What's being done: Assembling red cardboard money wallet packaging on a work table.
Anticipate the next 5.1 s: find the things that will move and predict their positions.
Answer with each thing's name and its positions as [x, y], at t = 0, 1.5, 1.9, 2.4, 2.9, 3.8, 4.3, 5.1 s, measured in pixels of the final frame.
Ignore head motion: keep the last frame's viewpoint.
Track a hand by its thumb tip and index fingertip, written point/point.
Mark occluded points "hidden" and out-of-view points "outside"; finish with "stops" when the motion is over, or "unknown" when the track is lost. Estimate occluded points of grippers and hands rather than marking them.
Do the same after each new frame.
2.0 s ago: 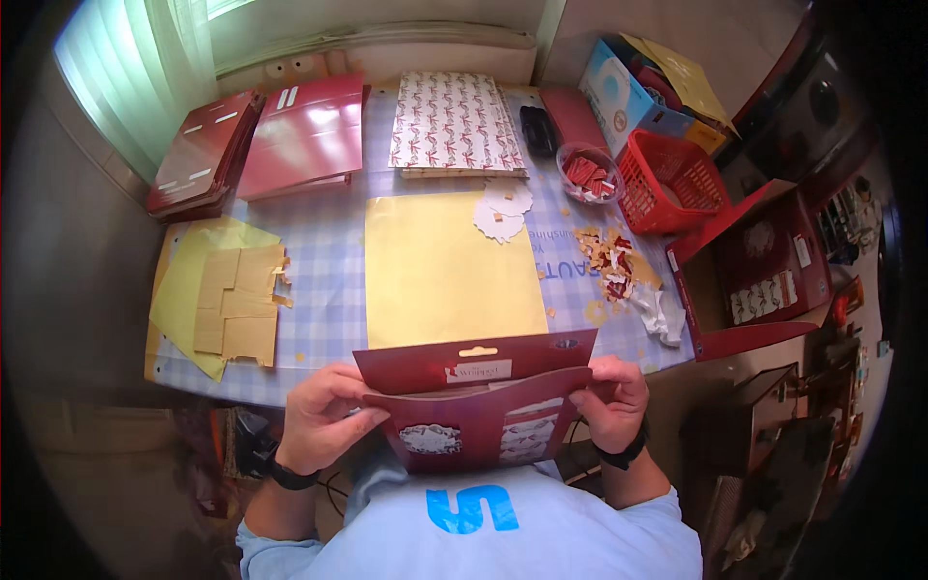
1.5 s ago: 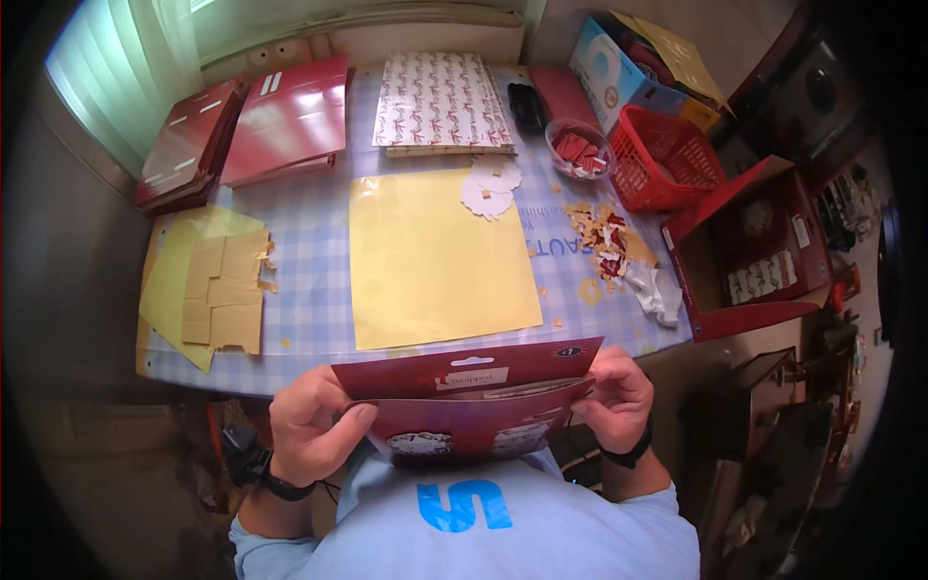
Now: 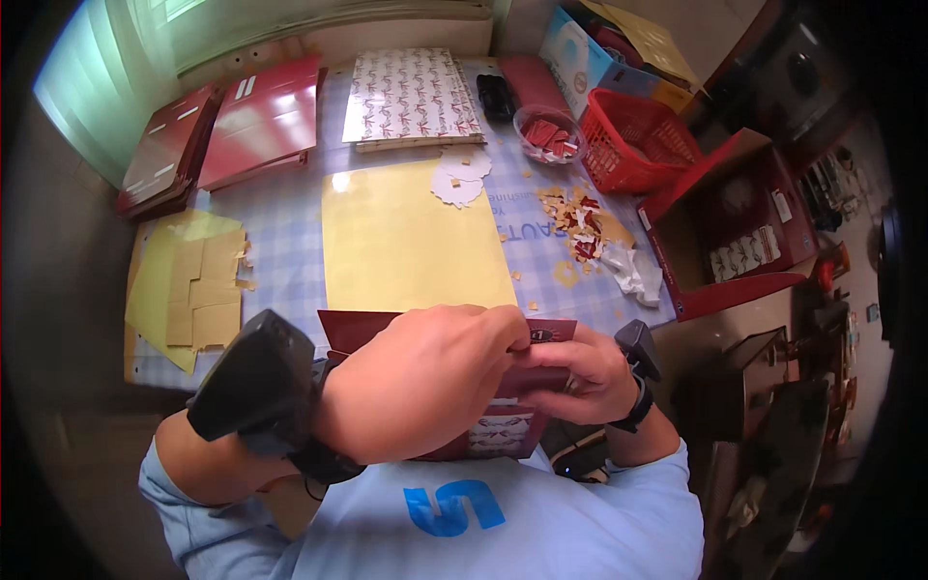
red cardboard money wallet package: [486, 406] [471, 407] [457, 408] [455, 403] [457, 407] [462, 412] [466, 435] [463, 433]
left hand: [494, 365]/[510, 347] [469, 384]/[472, 367] [424, 381]/[412, 365] [379, 361]/[369, 349] [374, 394]/[383, 371] [387, 412]/[395, 394] [380, 461]/[387, 438] [374, 459]/[378, 443]
right hand: [526, 398]/[518, 356] [509, 428]/[505, 383] [513, 428]/[512, 389] [517, 428]/[517, 389] [527, 424]/[527, 389] [538, 410]/[533, 388] [549, 443]/[546, 421] [546, 426]/[544, 412]

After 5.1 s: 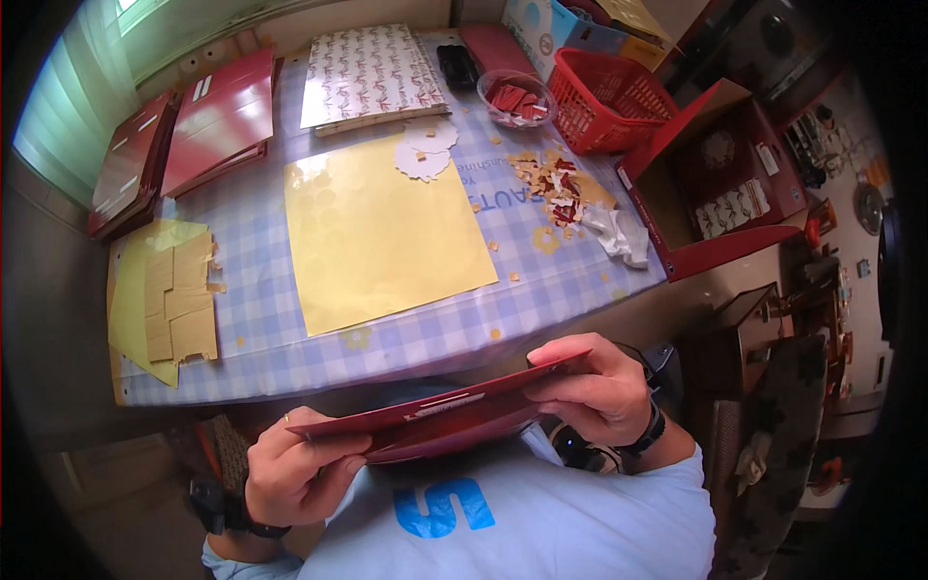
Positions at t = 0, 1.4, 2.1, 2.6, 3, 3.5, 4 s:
red cardboard money wallet package: [450, 420] [440, 383] [430, 375] [430, 380] stops
left hand: [360, 457]/[361, 440] [344, 371]/[345, 369] [341, 338]/[351, 317] [347, 360]/[353, 353] [347, 356]/[346, 349] [351, 380]/[355, 347] [347, 377]/[343, 353]
right hand: [538, 404]/[533, 390] [518, 338]/[532, 331] [506, 302]/[515, 286] [509, 323]/[504, 314] [495, 313]/[499, 313] [506, 340]/[491, 311] [499, 331]/[488, 314]

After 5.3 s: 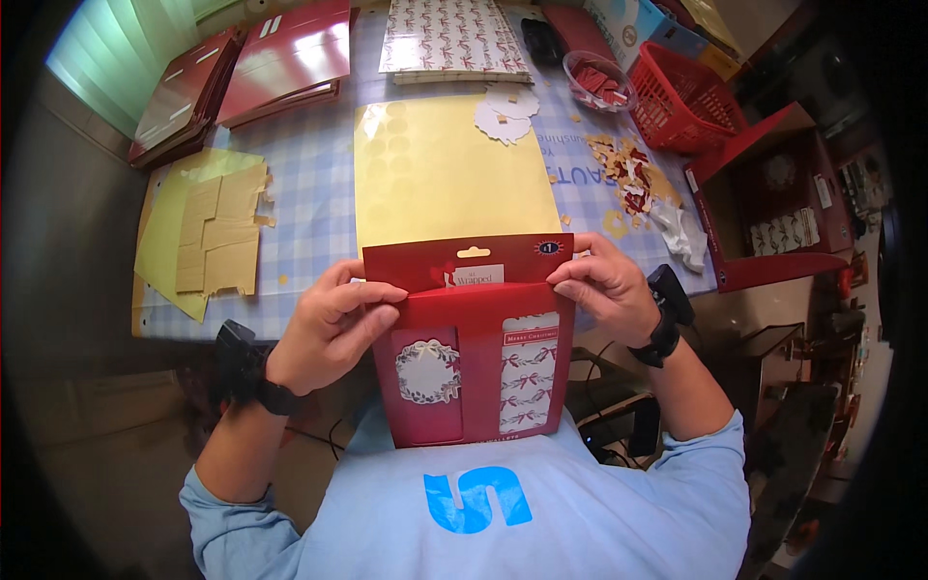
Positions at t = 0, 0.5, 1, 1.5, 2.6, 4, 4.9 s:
red cardboard money wallet package: [474, 347] [475, 359] [475, 360] [475, 360] [477, 368] [469, 360] [464, 354]
left hand: [388, 316]/[399, 297] [389, 349]/[400, 317] [405, 346]/[417, 319] [399, 340]/[415, 317] [403, 349]/[427, 329] [399, 349]/[424, 328] [397, 351]/[418, 324]
right hand: [559, 288]/[553, 280] [563, 330]/[552, 300] [558, 330]/[549, 302] [555, 331]/[547, 304] [561, 343]/[554, 315] [560, 344]/[550, 318] [548, 338]/[540, 313]

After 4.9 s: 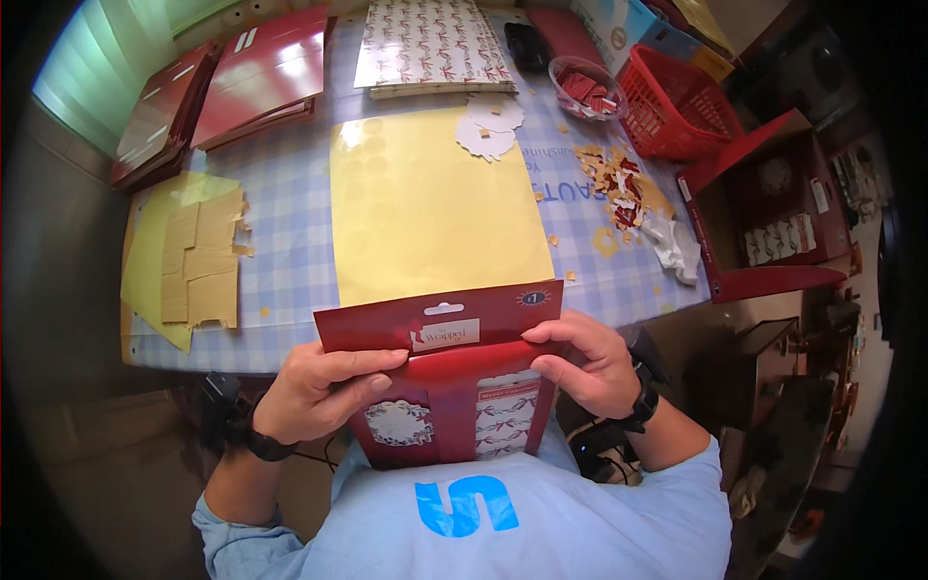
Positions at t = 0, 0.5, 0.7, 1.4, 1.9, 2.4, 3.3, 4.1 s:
red cardboard money wallet package: [451, 384] [455, 378] [466, 416] [459, 430] [448, 388] [445, 344] stops
left hand: [383, 383]/[402, 356] [376, 375]/[393, 350] [387, 447]/[405, 425] [385, 453]/[403, 434] [385, 395]/[396, 370] [392, 290]/[403, 285] [429, 446]/[460, 406] [444, 443]/[474, 404]
right hand: [537, 364]/[528, 339] [555, 358]/[545, 337] [551, 436]/[537, 413] [545, 435]/[527, 417] [532, 372]/[518, 354] [529, 292]/[519, 284] [461, 275]/[461, 270] [438, 276]/[439, 266]

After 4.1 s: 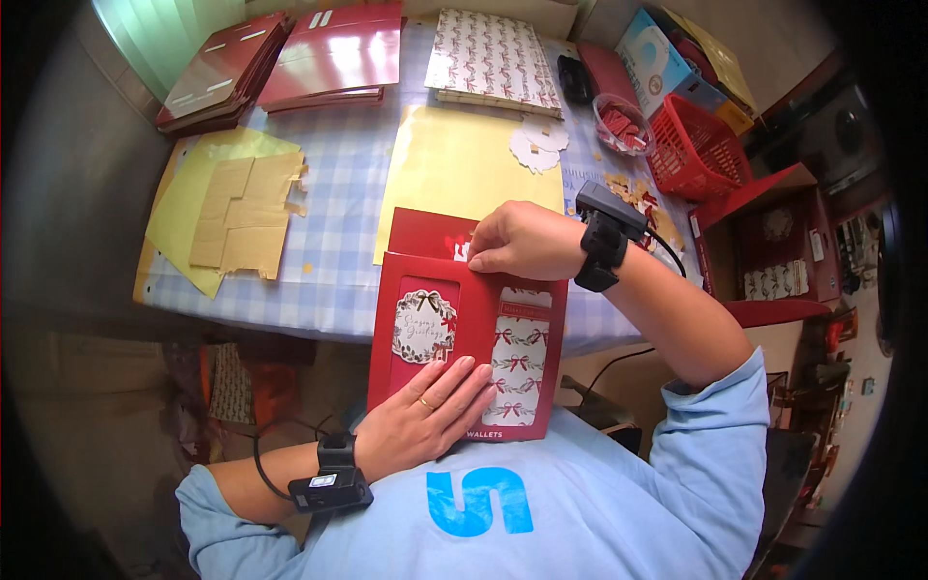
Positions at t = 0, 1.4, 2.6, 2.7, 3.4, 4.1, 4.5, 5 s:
red cardboard money wallet package: [470, 326] [471, 290] [468, 301] [468, 298] [477, 321] [479, 317] [508, 320] [509, 361]
left hand: [455, 425]/[490, 388] [505, 347]/[475, 254] [499, 408]/[502, 308] [504, 410]/[503, 308] [430, 275]/[432, 265] [437, 284]/[449, 266] [409, 325]/[399, 269] [440, 378]/[457, 356]
right hand: [476, 264]/[476, 258] [475, 224]/[478, 218] [468, 240]/[471, 235] [472, 242]/[479, 236] [549, 284]/[555, 264] [558, 290]/[561, 264] [596, 331]/[600, 319] [576, 377]/[572, 364]

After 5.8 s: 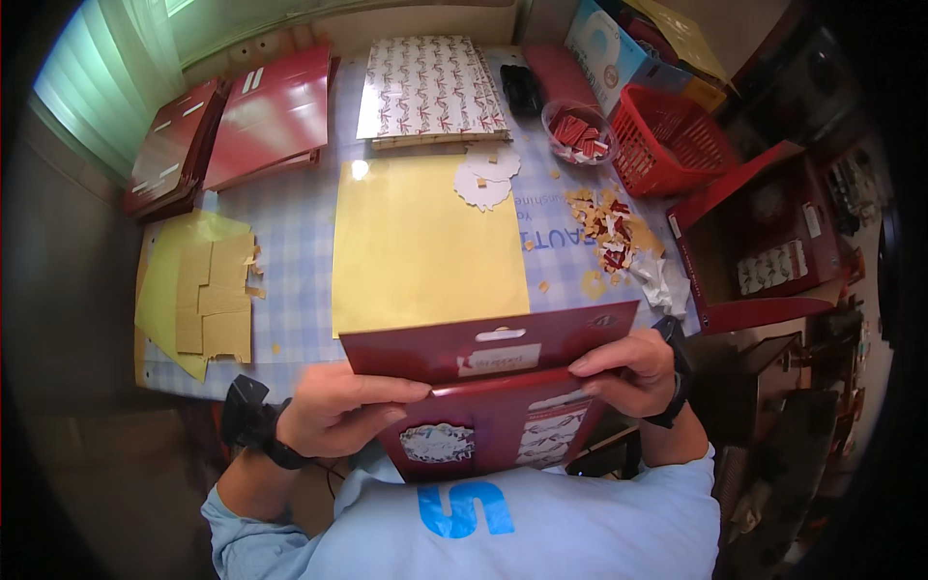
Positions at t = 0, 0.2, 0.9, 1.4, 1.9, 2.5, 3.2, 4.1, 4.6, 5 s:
red cardboard money wallet package: [490, 402] [484, 404] [470, 369] [451, 321] [451, 325] [449, 323] [454, 324] [456, 329] [468, 364] [476, 379]
left hand: [400, 415]/[418, 393] [402, 425]/[425, 400] [382, 360]/[393, 326] [429, 388]/[397, 299] unknown
right hand: [580, 392]/[576, 370] [570, 396]/[564, 377] [570, 354]/[557, 334] [538, 243]/[535, 204] [442, 267]/[438, 259] [420, 288]/[409, 235] [422, 293]/[423, 219] [547, 279]/[556, 260] [573, 365]/[613, 299] [607, 372]/[703, 350]

